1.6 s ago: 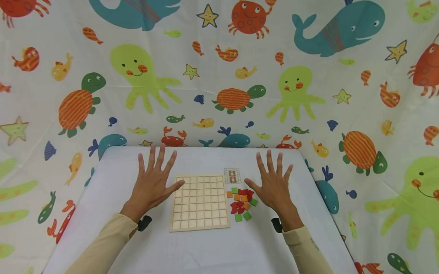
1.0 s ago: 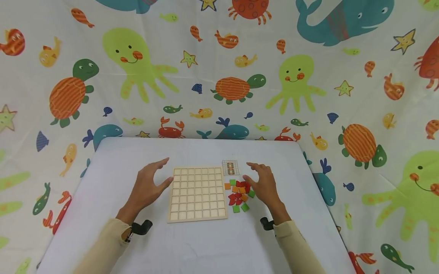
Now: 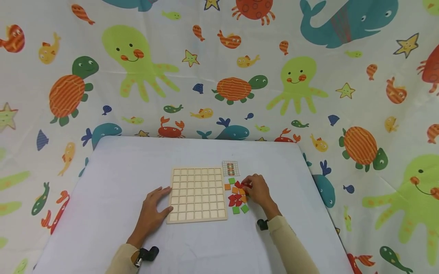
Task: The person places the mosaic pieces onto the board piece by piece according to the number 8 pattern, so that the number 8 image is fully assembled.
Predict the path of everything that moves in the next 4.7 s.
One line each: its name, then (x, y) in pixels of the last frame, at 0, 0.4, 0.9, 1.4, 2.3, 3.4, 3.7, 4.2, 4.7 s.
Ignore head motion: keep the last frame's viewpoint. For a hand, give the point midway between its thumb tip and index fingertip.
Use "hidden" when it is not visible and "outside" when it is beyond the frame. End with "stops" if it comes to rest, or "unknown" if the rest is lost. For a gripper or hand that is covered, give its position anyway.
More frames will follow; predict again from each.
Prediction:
red quarter-circle tile: (243, 186) (243, 187) (241, 188) (225, 184) (194, 178) stops
right hand: (239, 187) (238, 189) (236, 187) (222, 184) (192, 177) (199, 180) (218, 179) (228, 181) (227, 182)

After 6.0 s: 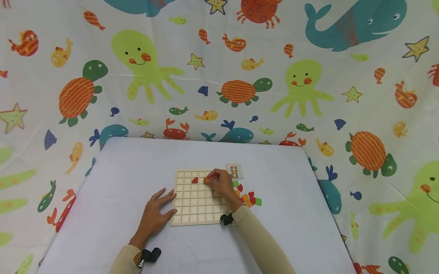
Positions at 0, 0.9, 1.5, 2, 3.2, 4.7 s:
red quarter-circle tile: (240, 187) (240, 187) (240, 187) (240, 186) (223, 181) (208, 180)
right hand: (203, 180) (201, 183) (234, 185) (236, 187) (220, 182) (212, 181)

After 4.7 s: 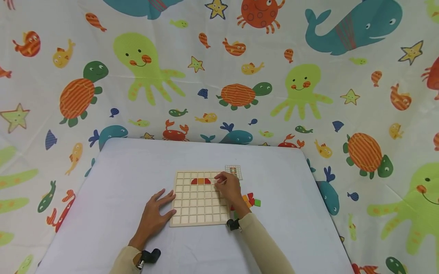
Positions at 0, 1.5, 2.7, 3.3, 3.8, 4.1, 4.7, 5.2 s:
green square tile: hidden (221, 185) (194, 188) stops
right hand: (211, 182) (218, 185) (190, 188) (195, 192) (217, 191) (227, 191) (240, 194) (247, 199)

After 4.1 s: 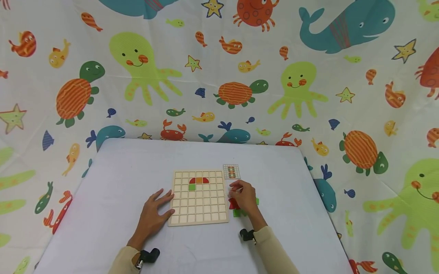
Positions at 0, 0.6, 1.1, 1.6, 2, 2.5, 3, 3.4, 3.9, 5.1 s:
green square tile: (257, 201) hidden hidden (257, 200) (258, 200) (236, 191) (208, 187) stops
right hand: (226, 190) (238, 193) (245, 198) (253, 200) (256, 201) (233, 192) (205, 187) (202, 185) (217, 187) (248, 195)

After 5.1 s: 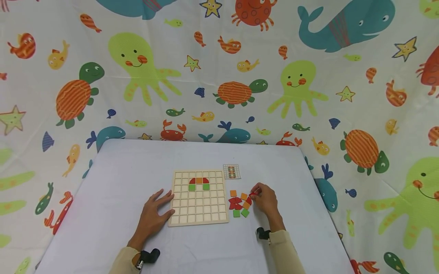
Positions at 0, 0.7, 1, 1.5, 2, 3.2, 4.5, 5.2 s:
red quarter-circle tile: (252, 193) (224, 193) (206, 194) (192, 193) stops
orange square tile: (233, 193) (233, 193) (233, 193) (233, 193) (233, 193) (233, 193) (201, 193) (198, 193)
right hand: (248, 195) (221, 194) (202, 193) (188, 193) (189, 196) (229, 195) (199, 191) (196, 194)

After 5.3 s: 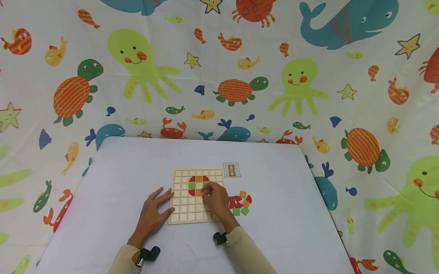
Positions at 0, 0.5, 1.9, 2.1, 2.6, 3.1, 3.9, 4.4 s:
red quarter-circle tile: (249, 199) hidden (249, 199) (249, 197) (246, 196) (244, 193) (209, 191) (206, 191)
right hand: (198, 193) (222, 194) (246, 202) (247, 200) (244, 198) (240, 193) (205, 189) (202, 190)

